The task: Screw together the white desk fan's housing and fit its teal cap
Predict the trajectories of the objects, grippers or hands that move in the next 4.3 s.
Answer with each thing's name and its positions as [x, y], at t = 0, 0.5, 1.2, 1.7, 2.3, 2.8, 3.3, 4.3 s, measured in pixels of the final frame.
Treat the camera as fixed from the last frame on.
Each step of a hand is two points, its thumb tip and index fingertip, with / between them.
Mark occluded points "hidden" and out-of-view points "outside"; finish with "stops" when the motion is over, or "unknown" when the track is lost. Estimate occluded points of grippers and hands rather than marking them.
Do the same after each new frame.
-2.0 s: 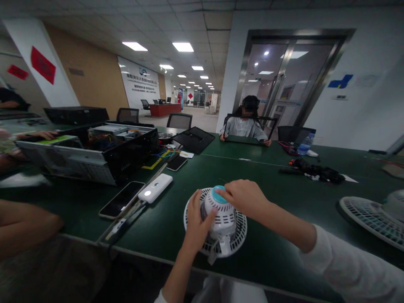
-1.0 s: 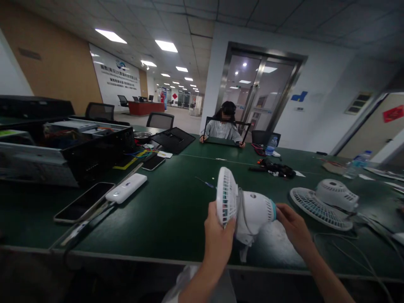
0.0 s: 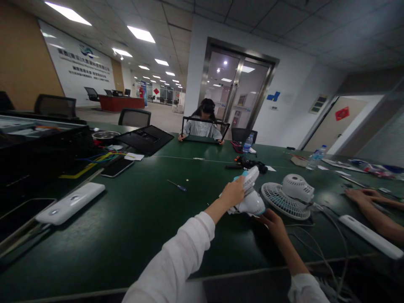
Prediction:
white desk fan: [247, 194] [240, 184] [230, 169] [157, 220] [134, 228] [126, 234] [127, 232] [128, 230]
teal round cap: [251, 223] [254, 226] [236, 220] [237, 215] [236, 204] stops
right hand: [258, 211]/[256, 209] [258, 212]/[258, 209] [238, 223]/[236, 214] [235, 216]/[234, 206] [232, 216]/[225, 210] [232, 221]/[226, 216] [230, 225]/[224, 223] [125, 216]/[119, 223]

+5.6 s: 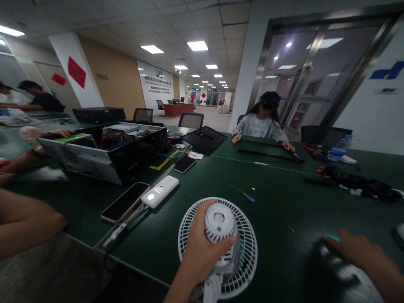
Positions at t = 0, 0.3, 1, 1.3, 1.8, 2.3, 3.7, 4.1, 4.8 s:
purple-handled screwdriver: [244, 194] [244, 194] [247, 188] [259, 150] [238, 199] [230, 202] stops

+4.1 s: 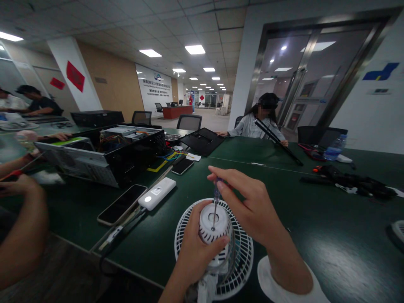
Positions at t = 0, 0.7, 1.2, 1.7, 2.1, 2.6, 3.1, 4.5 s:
purple-handled screwdriver: [216, 199] [213, 199] [211, 202] [211, 205] [196, 200] hidden hidden [210, 208]
right hand: [218, 184]/[205, 172] [214, 187]/[204, 169] [213, 188]/[201, 174] [208, 191]/[200, 178] [210, 190]/[199, 173] [217, 185]/[203, 169] [213, 185]/[207, 173] [212, 190]/[207, 181]

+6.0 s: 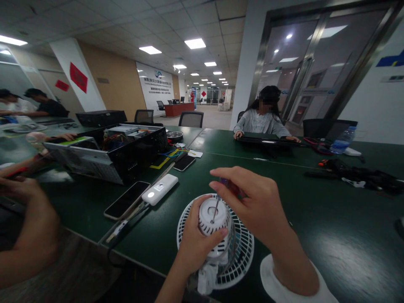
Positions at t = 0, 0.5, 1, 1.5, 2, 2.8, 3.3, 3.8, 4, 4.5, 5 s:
purple-handled screwdriver: [218, 199] [218, 197] [217, 200] [218, 199] [220, 197] [216, 199] [218, 198] [219, 202] [220, 200] [218, 200] [218, 213]
right hand: [215, 183]/[208, 172] [217, 183]/[205, 166] [215, 182]/[205, 171] [213, 181]/[207, 170] [217, 181]/[216, 178] [220, 184]/[204, 177] [219, 181]/[208, 169] [216, 185]/[208, 175] [221, 182]/[209, 168] [222, 185]/[212, 163] [222, 192]/[224, 189]

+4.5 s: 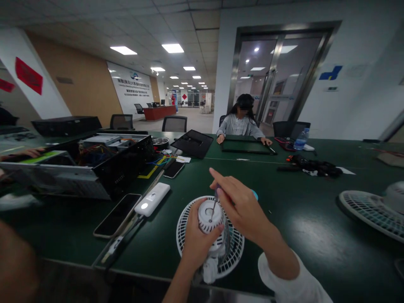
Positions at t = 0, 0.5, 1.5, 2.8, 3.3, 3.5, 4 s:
white desk fan: [210, 233] [206, 237] [208, 233] [223, 230] [263, 227] [270, 227] [270, 227]
purple-handled screwdriver: [215, 201] [216, 212] [217, 210] [235, 203] [295, 205] [304, 204] [306, 206]
left hand: [219, 222]/[207, 200] [219, 222]/[206, 201] [221, 224]/[206, 200] [235, 224]/[219, 199] [277, 224]/[257, 198] [283, 226]/[263, 199] [282, 225]/[262, 199]
right hand: [217, 189]/[207, 171] [218, 195]/[218, 192] [216, 201]/[222, 204] [243, 196]/[234, 199] [302, 199]/[302, 207] [310, 197]/[303, 203] [308, 200]/[312, 208]

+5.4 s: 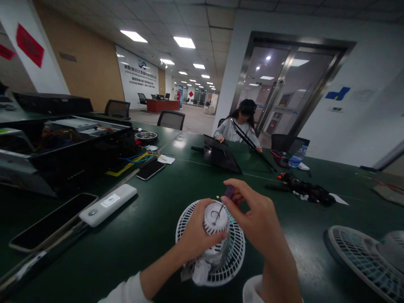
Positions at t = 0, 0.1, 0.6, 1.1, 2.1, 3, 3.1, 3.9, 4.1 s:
purple-handled screwdriver: [223, 205] [220, 202] [225, 205] [228, 214] [225, 214] [224, 210] [225, 208] [228, 207] [229, 207]
left hand: [224, 232]/[216, 202] [223, 232]/[214, 202] [215, 237]/[209, 203] stops
right hand: [226, 197]/[221, 183] [227, 197]/[221, 183] [233, 200]/[224, 187] [229, 203]/[224, 195] [225, 205]/[216, 189] [223, 197]/[221, 184] [225, 199]/[222, 179] [231, 198]/[228, 178] [231, 198]/[229, 179]

